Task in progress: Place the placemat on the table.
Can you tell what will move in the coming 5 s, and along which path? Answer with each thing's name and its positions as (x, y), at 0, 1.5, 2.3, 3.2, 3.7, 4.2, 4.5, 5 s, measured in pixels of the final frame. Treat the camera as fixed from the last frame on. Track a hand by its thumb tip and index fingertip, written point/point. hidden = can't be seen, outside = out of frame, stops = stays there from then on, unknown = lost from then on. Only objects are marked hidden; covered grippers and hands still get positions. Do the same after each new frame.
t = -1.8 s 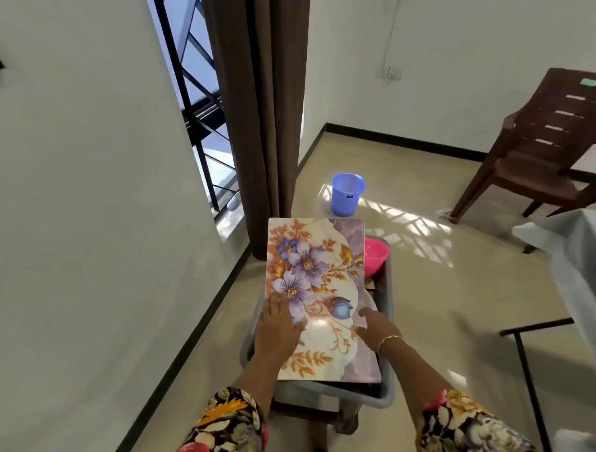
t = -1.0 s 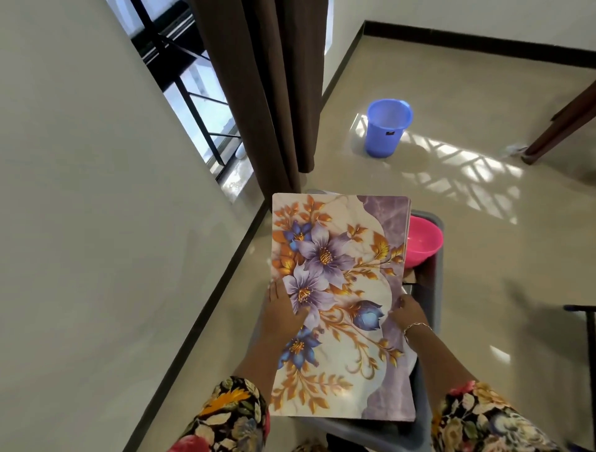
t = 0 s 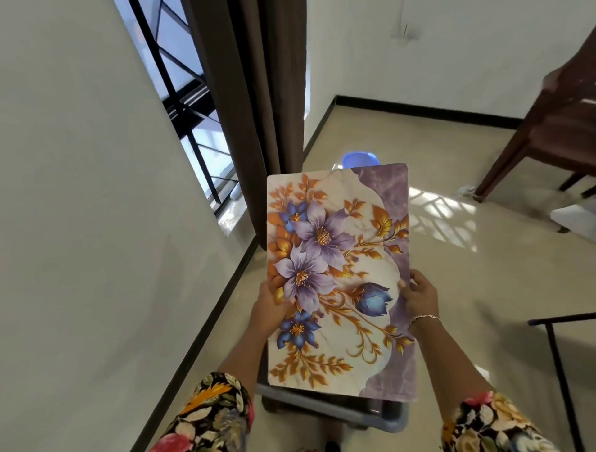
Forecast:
floral placemat: (339, 278) outside outside outside outside outside outside outside
left hand: (298, 295)/(278, 280) outside outside outside outside outside outside outside

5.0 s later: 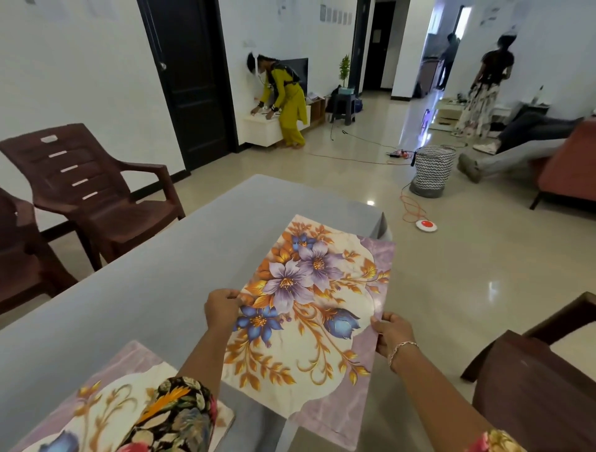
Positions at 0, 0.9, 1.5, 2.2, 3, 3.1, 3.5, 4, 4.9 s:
floral placemat: (312, 309) (292, 290) (276, 298) (277, 296) (275, 299) (274, 301) (269, 300) (270, 300) (276, 273)
left hand: (245, 297)/(244, 299) (261, 235)/(257, 235) (329, 253)/(285, 257) (336, 247)/(288, 258) (339, 255)/(290, 263) (338, 256)/(289, 265) (334, 258)/(284, 268) (332, 259)/(282, 266) (258, 351)/(200, 379)
right hand: (369, 322)/(370, 318) (343, 257)/(346, 254) (338, 240)/(330, 231) (357, 230)/(336, 232) (361, 233)/(338, 235) (360, 235)/(337, 237) (348, 247)/(335, 241) (345, 250)/(334, 243) (273, 329)/(262, 319)

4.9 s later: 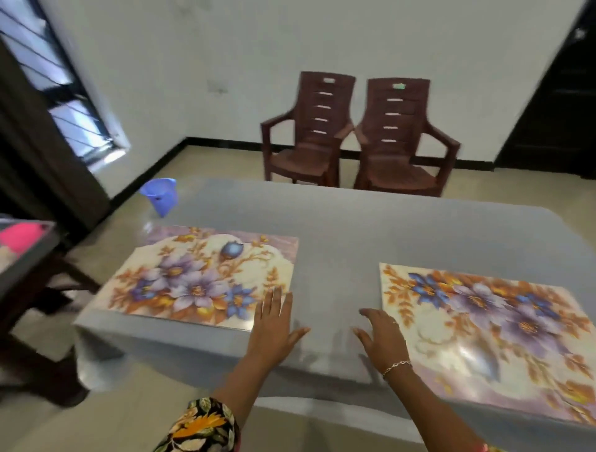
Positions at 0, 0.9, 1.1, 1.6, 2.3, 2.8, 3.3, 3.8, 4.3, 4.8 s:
floral placemat: (205, 275) (203, 274) (203, 274) (205, 272) (202, 273) (197, 273) (191, 271) (189, 268) (187, 268) (167, 253)
left hand: (312, 319)/(287, 292) (207, 311)/(200, 307) (206, 309)/(201, 304) (197, 310)/(201, 301) (120, 298)/(97, 295) (133, 282)/(122, 271) (196, 308)/(201, 291) (205, 315)/(203, 293) (201, 317)/(203, 295) (124, 290)/(92, 295)
right hand: (355, 331)/(359, 316) (277, 285)/(285, 287) (277, 284)/(286, 284) (288, 273)/(291, 270) (281, 277)/(287, 272) (273, 273)/(283, 269) (273, 280)/(290, 282) (275, 279)/(281, 277) (256, 262)/(268, 269) (225, 256)/(254, 252)

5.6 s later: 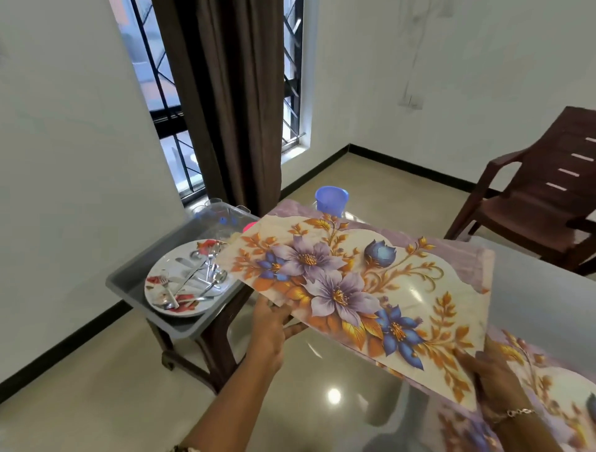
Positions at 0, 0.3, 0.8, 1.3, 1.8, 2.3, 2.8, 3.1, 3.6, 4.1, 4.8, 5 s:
floral placemat: (352, 287) (366, 243) (438, 212) (485, 180) (542, 179) outside outside outside outside outside outside outside
left hand: (297, 298)/(289, 280) (315, 241)/(311, 228) (387, 201)/(391, 191) (447, 170)/(450, 165) (510, 168)/(519, 163) outside outside outside outside outside outside outside
right hand: (447, 349)/(448, 326) (435, 301)/(439, 287) (484, 277)/(498, 270) (496, 218)/(519, 224) (540, 203)/(551, 227) (570, 247)/(573, 268) (591, 248)/(563, 287) (558, 278)/(554, 291) (560, 284)/(547, 290) (550, 281)/(536, 284) (544, 272)/(546, 274) (549, 268)/(554, 270)

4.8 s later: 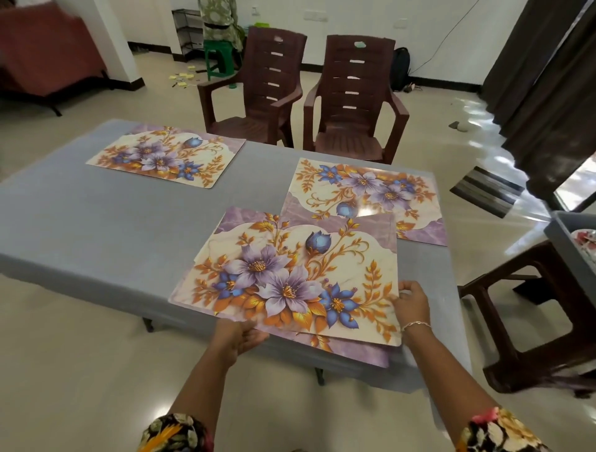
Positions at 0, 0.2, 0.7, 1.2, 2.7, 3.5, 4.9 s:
floral placemat: (298, 272) (297, 263) (212, 242) (109, 211) (50, 213) (36, 209) (140, 187)
floral placemat: (321, 343) (321, 343) (321, 343) (321, 343) (321, 343) (321, 343) (292, 272)
left hand: (258, 322)/(257, 325) (262, 306)/(260, 328) (142, 294)/(142, 291) (25, 252)/(26, 248) (3, 233)/outside (81, 211)/(92, 221) (249, 278)/(245, 262)
right hand: (392, 298)/(394, 289) (396, 292)/(397, 282) (302, 273)/(303, 261) (179, 231)/(185, 228) (68, 242)/(85, 231) (129, 245)/(152, 239) (330, 299)/(344, 311)

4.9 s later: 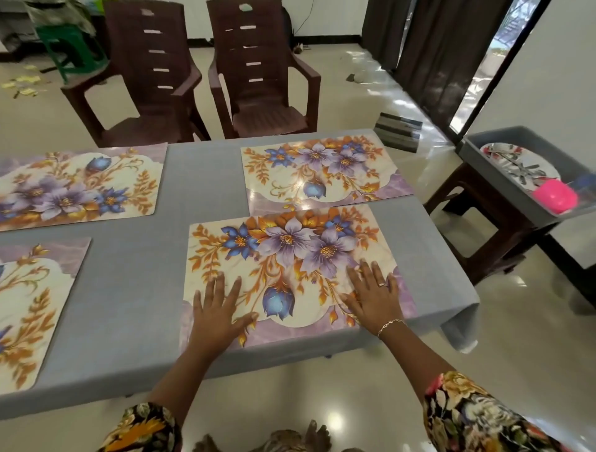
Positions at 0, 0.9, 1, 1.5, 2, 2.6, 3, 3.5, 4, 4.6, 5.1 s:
floral placemat: (287, 272) (288, 271) (311, 238) stops
floral placemat: (319, 171) (319, 171) (319, 171) (319, 171) (319, 171) (319, 171) (319, 171) (319, 171) (319, 171) (329, 160) (327, 154)
left hand: (254, 300)/(237, 284) (287, 288)/(264, 281) (322, 284)/(300, 289) (436, 246)/(419, 225) (472, 192)/(442, 194) (448, 153)/(425, 161) (366, 134)/(350, 147) (331, 143)/(318, 148) (330, 142)/(325, 156) (348, 118)/(356, 157) (345, 118)/(354, 156)
right hand: (344, 286)/(354, 290) (372, 295)/(372, 289) (394, 305)/(392, 297) (501, 269)/(492, 269) (529, 205)/(515, 208) (480, 143)/(466, 147) (393, 127)/(382, 126) (324, 128)/(307, 137) (303, 136)/(295, 144) (322, 134)/(303, 167) (321, 121)/(301, 160)

